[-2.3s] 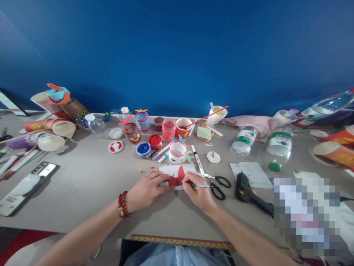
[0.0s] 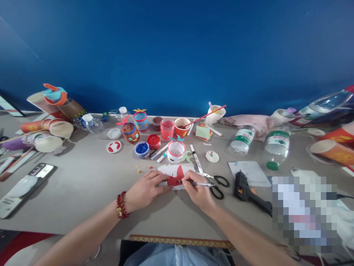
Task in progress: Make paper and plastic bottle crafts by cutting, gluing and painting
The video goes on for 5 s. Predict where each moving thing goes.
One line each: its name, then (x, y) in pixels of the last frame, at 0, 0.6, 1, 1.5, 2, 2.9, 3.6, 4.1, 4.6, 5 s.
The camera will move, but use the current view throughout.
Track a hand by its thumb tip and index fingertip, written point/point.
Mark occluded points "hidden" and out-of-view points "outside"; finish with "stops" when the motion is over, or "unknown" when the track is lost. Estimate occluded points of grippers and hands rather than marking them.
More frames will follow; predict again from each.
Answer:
black pen with clear barrel: (199, 184) (196, 186) (195, 186) (195, 186) (194, 186) (195, 185) (204, 182) (207, 183) (208, 180) (223, 184)
left hand: (164, 190)/(175, 187) (164, 191)/(177, 187) (164, 191)/(176, 188) (164, 191)/(176, 188) (164, 191)/(176, 188) (165, 191)/(176, 188) (163, 190)/(175, 189) (164, 185)/(171, 180) stops
right hand: (186, 180)/(186, 187) (182, 182)/(182, 188) (181, 182)/(181, 188) (180, 183)/(181, 188) (180, 183)/(181, 188) (181, 182)/(181, 188) (190, 176)/(188, 180) (193, 179)/(192, 184) (196, 174)/(194, 175) (211, 172)/(203, 165)

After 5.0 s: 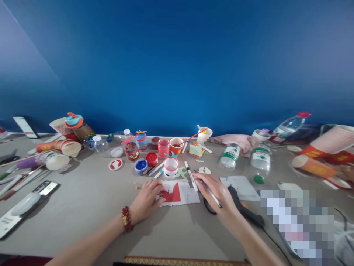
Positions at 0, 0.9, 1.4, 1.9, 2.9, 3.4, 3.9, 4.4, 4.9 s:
black pen with clear barrel: (209, 192) (200, 181) (196, 176) stops
red paper piece: (171, 195) (172, 197) (178, 198) (182, 189) (177, 187) (175, 187) (174, 187) (172, 191) (174, 191)
black-handled scissors: (207, 202) (207, 202) (207, 202) (207, 202) (207, 202) (206, 197) (207, 194) (211, 199) (225, 208)
light green paper cutout: (182, 173) (182, 173) (182, 173) (182, 173) (182, 173) (182, 173) (182, 173) (182, 173) (191, 186)
left hand: (163, 198)/(166, 192) (162, 196)/(164, 196) (171, 201)/(170, 194) (175, 187)/(171, 190) (169, 185)/(167, 191) (169, 187)/(167, 194) (166, 186)/(164, 195) (168, 187)/(165, 193) (169, 190)/(164, 194)
right hand: (199, 183)/(192, 177) (199, 176)/(192, 172) (183, 198)/(185, 202) (188, 189)/(188, 193) (213, 184)/(212, 190) (213, 200)/(214, 200) (215, 198)/(216, 198) (224, 205)/(222, 204) (240, 218)/(237, 215)

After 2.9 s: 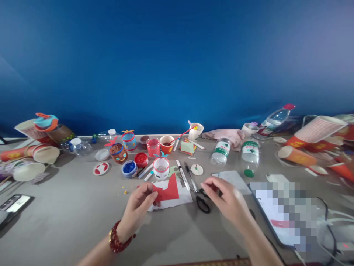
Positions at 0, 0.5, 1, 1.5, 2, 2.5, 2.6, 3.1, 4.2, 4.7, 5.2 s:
red paper piece: (167, 191) (164, 192) (163, 193) (162, 196) (164, 195) (164, 195) (164, 194) (167, 194) (156, 185) stops
black-handled scissors: (199, 197) (198, 196) (199, 194) (204, 199) (218, 207) (220, 207) (222, 207) (216, 212) (170, 206) stops
light green paper cutout: (173, 174) (173, 174) (173, 174) (173, 174) (183, 187) (188, 195) (189, 199) (186, 196) stops
left hand: (157, 191)/(156, 197) (158, 193)/(155, 201) (154, 193)/(152, 202) (157, 193)/(154, 199) (159, 195)/(154, 200) (159, 195)/(155, 201) (159, 195)/(154, 201) (160, 194)/(154, 201) (148, 184)/(146, 192) stops
right hand: (204, 185)/(204, 191) (206, 199)/(207, 199) (208, 197)/(209, 197) (216, 204)/(215, 204) (232, 217)/(229, 214) (228, 217)/(230, 216) (229, 218)/(232, 216) (215, 220)/(218, 223) (169, 216)/(180, 211) stops

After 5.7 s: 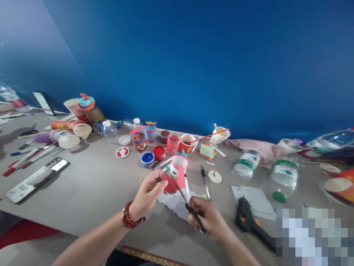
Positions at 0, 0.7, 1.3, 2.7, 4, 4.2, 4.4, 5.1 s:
red paper piece: (175, 183) (173, 185) (173, 183) (168, 184) (180, 190) (178, 187) (177, 187) (180, 195)
black-handled scissors: (189, 207) (188, 208) (187, 209) (194, 218) (217, 197) (198, 221) (197, 227) (195, 228)
left hand: (169, 179)/(166, 185) (170, 180)/(168, 187) (169, 180)/(167, 183) (165, 178)/(167, 177) (176, 193)/(176, 196) (173, 190)/(173, 192) (172, 189)/(171, 193) (174, 192)/(171, 196)
right hand: (182, 216)/(195, 214) (189, 219)/(195, 215) (190, 223)/(191, 217) (200, 234)/(209, 228) (197, 207)/(200, 202) (196, 239)/(206, 241) (193, 249)/(205, 248) (188, 245)/(207, 244)

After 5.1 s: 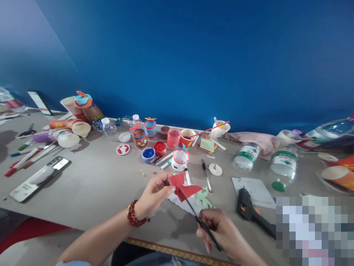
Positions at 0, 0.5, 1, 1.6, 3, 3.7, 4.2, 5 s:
red paper piece: (182, 188) (182, 188) (182, 188) (183, 190) (185, 190) (185, 191) (184, 187) (195, 173)
black-handled scissors: (197, 218) (197, 218) (198, 218) (197, 218) (195, 217) (195, 216) (193, 210) (202, 196)
left hand: (176, 185)/(174, 189) (177, 185)/(174, 188) (178, 186)/(174, 189) (178, 187)/(173, 191) (179, 188)/(175, 191) (180, 189)/(176, 193) (179, 185)/(174, 188) (188, 170)/(185, 172)
right hand: (191, 234)/(209, 232) (190, 232)/(212, 233) (191, 231)/(211, 232) (190, 232)/(209, 232) (190, 234)/(206, 231) (189, 233)/(206, 227) (189, 222)/(203, 222) (202, 208)/(209, 210)

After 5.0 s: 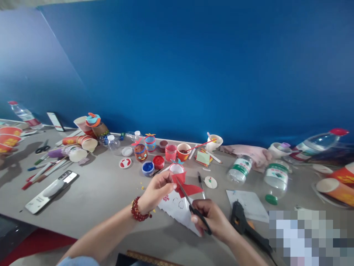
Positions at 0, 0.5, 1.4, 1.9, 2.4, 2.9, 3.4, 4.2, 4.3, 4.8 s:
red paper piece: (184, 186) (191, 180) (192, 179) (191, 178) (192, 179) (193, 180) (194, 180) stops
black-handled scissors: (191, 207) (196, 200) (196, 197) (196, 197) (196, 197) (196, 197) (197, 197) (196, 196) (197, 196) (199, 199)
left hand: (177, 184)/(176, 186) (184, 177)/(182, 179) (186, 176)/(185, 179) (187, 175)/(183, 180) (187, 176)/(183, 180) (188, 177)/(183, 181) (189, 177)/(185, 181) (190, 176)/(186, 181) (191, 177)/(187, 181) (188, 175)/(185, 181)
right hand: (189, 217)/(199, 221) (195, 210)/(204, 214) (197, 207)/(204, 213) (196, 207)/(201, 212) (197, 208)/(202, 214) (196, 208)/(202, 214) (197, 207)/(202, 213) (196, 207)/(202, 213) (196, 207)/(202, 212) (199, 210)/(199, 215)

